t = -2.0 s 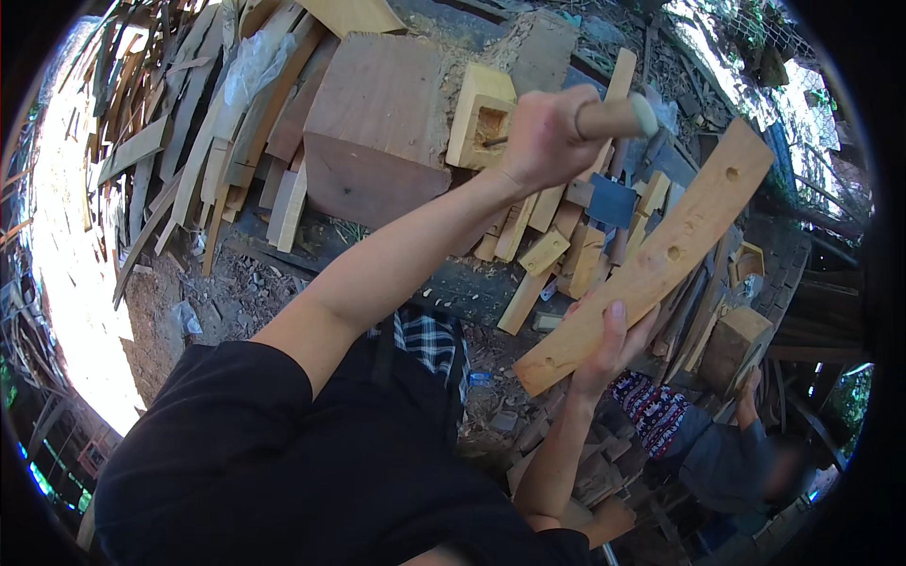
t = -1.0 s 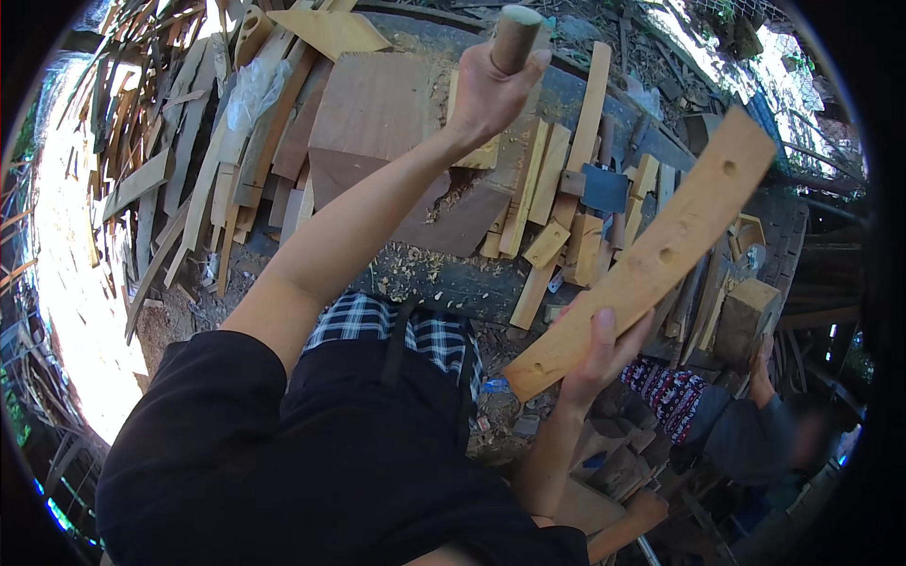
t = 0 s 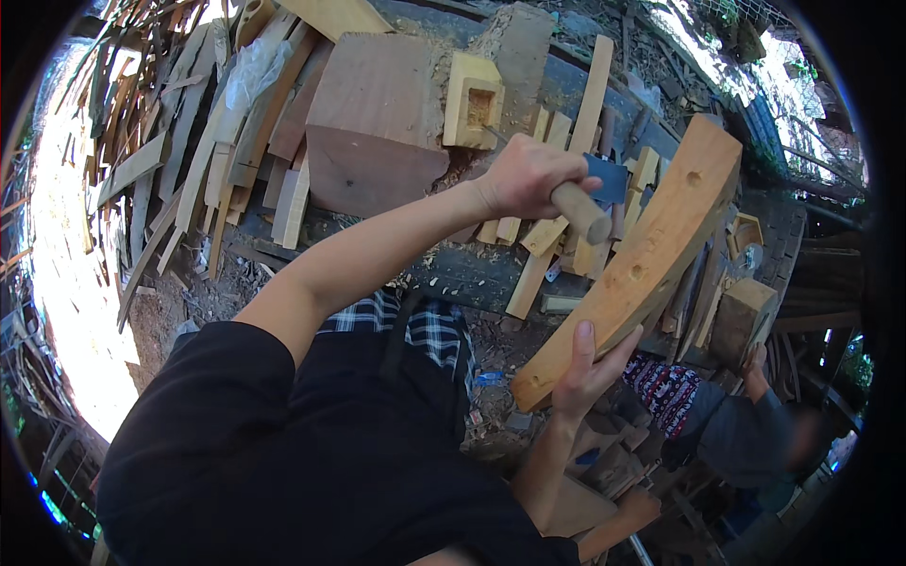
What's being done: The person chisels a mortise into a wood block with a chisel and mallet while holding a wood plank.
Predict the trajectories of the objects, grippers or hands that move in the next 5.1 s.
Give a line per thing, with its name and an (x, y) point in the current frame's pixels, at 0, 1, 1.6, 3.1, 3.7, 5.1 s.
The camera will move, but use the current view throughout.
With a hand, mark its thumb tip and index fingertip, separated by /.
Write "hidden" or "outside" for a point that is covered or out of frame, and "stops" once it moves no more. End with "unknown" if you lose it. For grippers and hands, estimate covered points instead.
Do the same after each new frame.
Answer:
chisel with light wooden handle: (566, 200) (567, 109) (542, 224) (539, 183) (475, 92) (390, 90)
wooden plank with round holes: (637, 269) (677, 201) (623, 269) (614, 262) (608, 290) (609, 248)
wood block with mortise: (473, 102) (473, 102) (473, 102) (473, 102) (467, 111) (449, 114)
left hand: (585, 201)/(571, 193) (583, 119)/(573, 106) (570, 211)/(544, 202) (572, 177)/(546, 173) (450, 84)/(501, 91) (413, 124)/(417, 91)
right hand: (587, 325)/(626, 303) (629, 278)/(671, 249) (585, 310)/(609, 289) (569, 318)/(604, 296) (564, 334)/(592, 317) (563, 304)/(596, 285)

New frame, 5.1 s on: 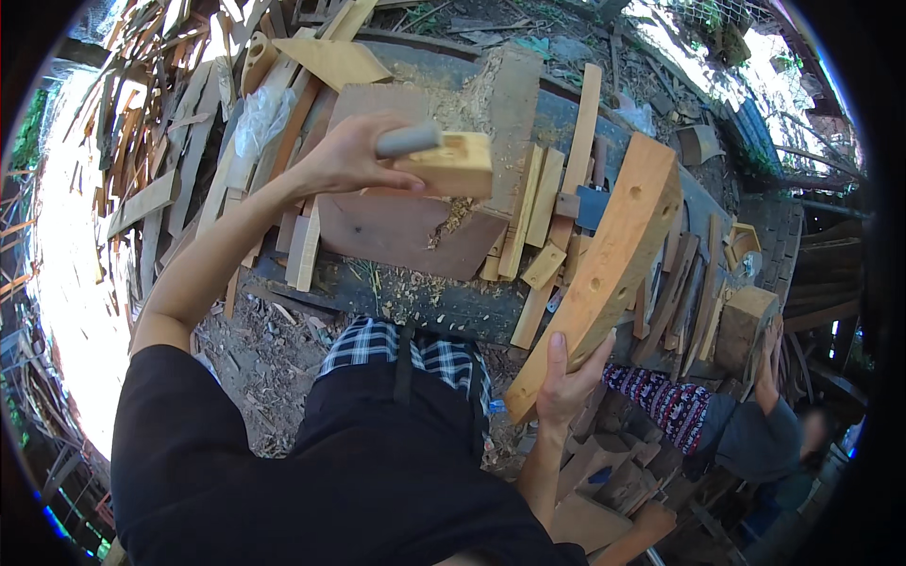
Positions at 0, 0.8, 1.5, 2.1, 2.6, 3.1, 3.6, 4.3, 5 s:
chisel with light wooden handle: (389, 143) (455, 136) (467, 141) (463, 73) (475, 77) (478, 64) (572, 123) (430, 92) (467, 63)
wooden plank with round holes: (602, 280) (619, 287) (607, 251) (609, 251) (612, 259) (609, 261) (641, 166) (615, 203) (610, 234)
wood block with mortise: (446, 164) (468, 143) stops
left hand: (412, 176)/(414, 141) (444, 124)/(491, 132) (470, 119)/(501, 129) outside/(469, 6) (515, 37)/(498, 71) (515, 39)/(497, 66) (593, 132)/(575, 119) (469, 71)/(458, 91) (509, 39)/(483, 79)
right hand: (560, 337)/(591, 316) (582, 334)/(605, 320) (575, 304)/(600, 286) (573, 307)/(599, 288) (580, 313)/(602, 292) (575, 317)/(601, 295) (642, 279)/(671, 235) (566, 290)/(615, 255) (566, 304)/(600, 284)

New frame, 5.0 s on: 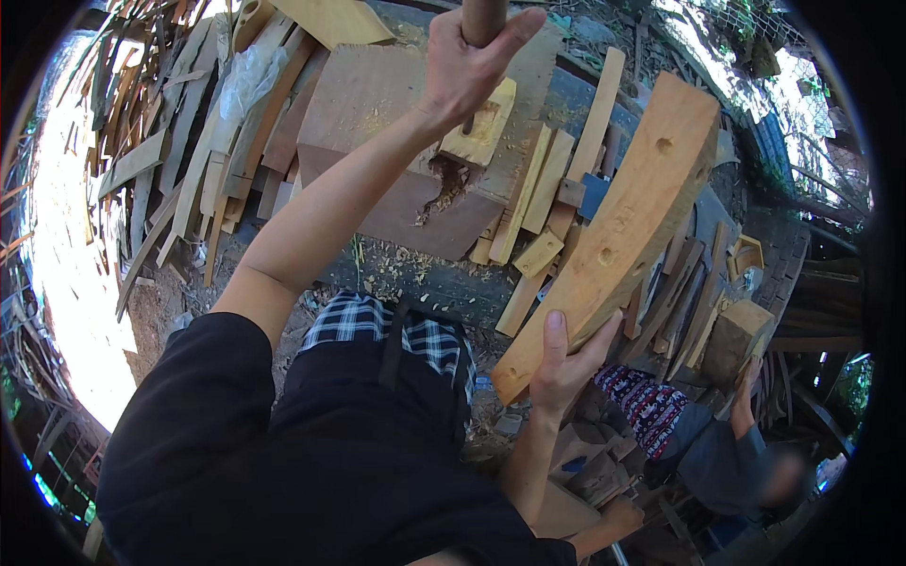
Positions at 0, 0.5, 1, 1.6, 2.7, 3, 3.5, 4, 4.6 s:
chisel with light wooden handle: (480, 31) (544, 150) (533, 217) (486, 57) (419, 224) (359, 50) (363, 79) (378, 57) (378, 57)
wooden plank with round holes: (617, 243) (747, 319) (616, 278) (612, 286) (579, 286) (545, 293) (541, 219) stops
left hand: (533, 10)/(496, 51) (577, 152)/(552, 142) (562, 218)/(536, 197) (529, 58)/(506, 77) (477, 191)/(456, 189) (387, 42)/(379, 26) (360, 94)/(352, 62) (407, 90)/(403, 47) (419, 100)/(423, 71)
right hand: (558, 313)/(598, 295) (623, 344)/(686, 285) (546, 355)/(607, 324) (543, 358)/(585, 334) (537, 333)/(563, 314) (524, 318)/(552, 311) (523, 253)/(545, 236) (588, 260)/(604, 254) (605, 272)/(619, 275)

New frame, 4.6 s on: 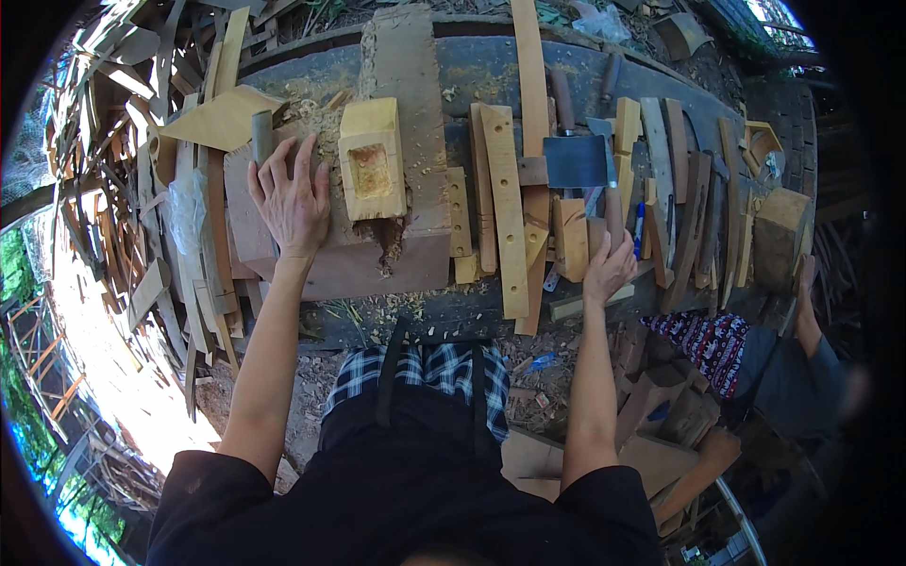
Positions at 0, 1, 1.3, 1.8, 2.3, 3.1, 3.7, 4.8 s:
wooden plank with round holes: (508, 209) (508, 209) (508, 209) (508, 209) (508, 209) (508, 209) (511, 194) (553, 211)
wide blue-bladed hand saw: (580, 164) (636, 207) (637, 217) stops
chisel with dark handle: (607, 91) (607, 91) (607, 91) (599, 103) (612, 118) (266, 538) (232, 259) (223, 181)
left hand: (323, 165)/(311, 136) (310, 165)/(304, 138) (314, 165)/(306, 139) (312, 167)/(305, 141) (318, 164)/(311, 137) (249, 228)/(305, 184) (171, 102)/(205, 134) (370, 68)/(369, 104)
right hand: (608, 235)/(626, 231) (645, 202)/(671, 201) (561, 133)/(576, 118) (578, 140)/(583, 139) (603, 138)/(599, 144) (409, 377)/(402, 359) (498, 241)/(533, 220) (557, 280)/(567, 216)

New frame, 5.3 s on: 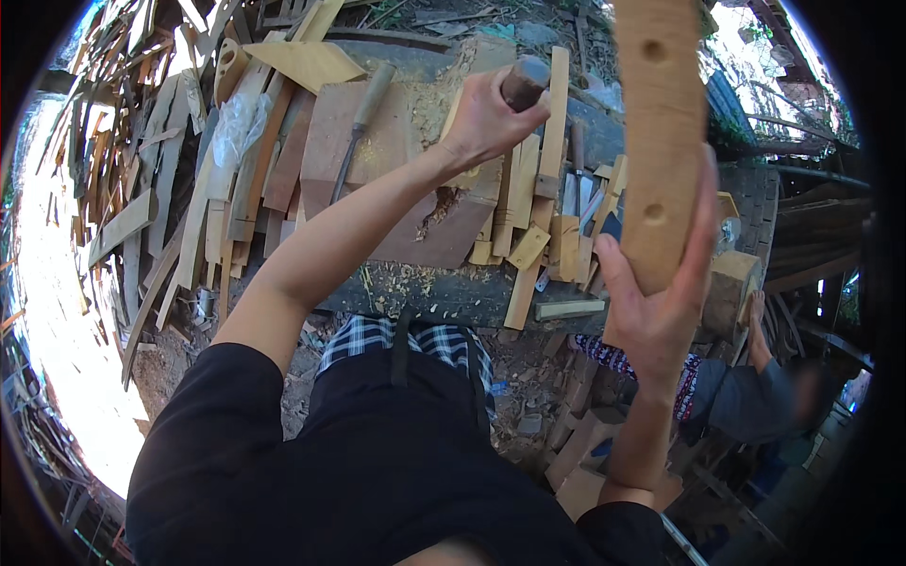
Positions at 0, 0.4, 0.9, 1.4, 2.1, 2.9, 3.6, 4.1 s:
wooden plank with round holes: (660, 156) (596, 178) (568, 251) (579, 220) (595, 156) (604, 237) (581, 226) (595, 225)
wood block with mortise: (459, 127) (459, 127) (459, 127) (459, 127) (459, 127) (454, 143) (452, 144) (456, 137)
chisel with dark handle: (517, 93) (519, 170) (472, 45) (499, 95) (545, 159) (434, 111) (424, 116) (535, 47)
left hand: (546, 103)/(531, 98) (534, 180)/(525, 167) (518, 38)/(502, 55) (534, 97)/(515, 103) (567, 178)/(553, 151) (449, 132)/(485, 145) (450, 146)/(477, 148) (572, 82)/(585, 58)
right hand: (610, 230)/(677, 143) (559, 250)/(623, 198) (570, 290)/(557, 276) (568, 274)/(562, 257) (585, 300)/(661, 259) (569, 297)/(613, 271) (549, 290)/(599, 257) (557, 293)/(610, 266)

